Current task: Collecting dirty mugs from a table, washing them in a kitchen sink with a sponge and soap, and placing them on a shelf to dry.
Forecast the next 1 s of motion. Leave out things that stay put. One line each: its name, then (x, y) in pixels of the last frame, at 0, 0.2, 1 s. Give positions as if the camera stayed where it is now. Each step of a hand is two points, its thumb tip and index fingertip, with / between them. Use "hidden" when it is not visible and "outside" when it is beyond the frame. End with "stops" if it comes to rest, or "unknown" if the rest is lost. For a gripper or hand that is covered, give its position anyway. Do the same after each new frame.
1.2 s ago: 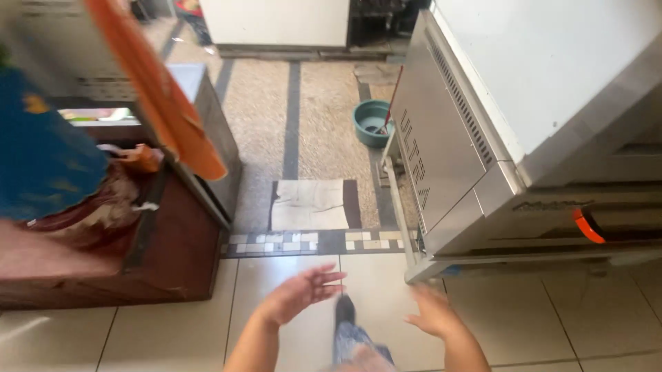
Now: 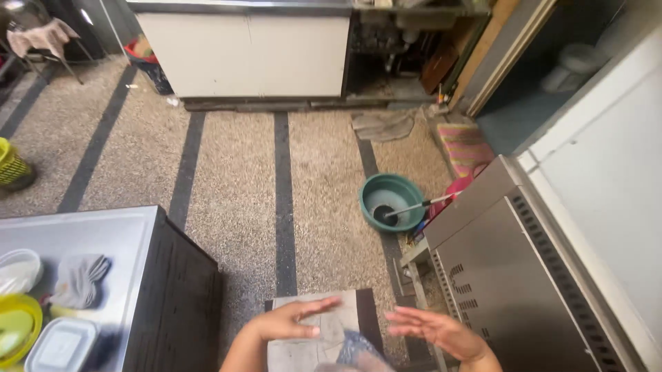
left hand: (313, 332)/(329, 300) (309, 261)/(301, 227) (271, 123)/(268, 106)
right hand: (425, 336)/(398, 312) (403, 277)/(395, 267) (343, 104)/(341, 93)

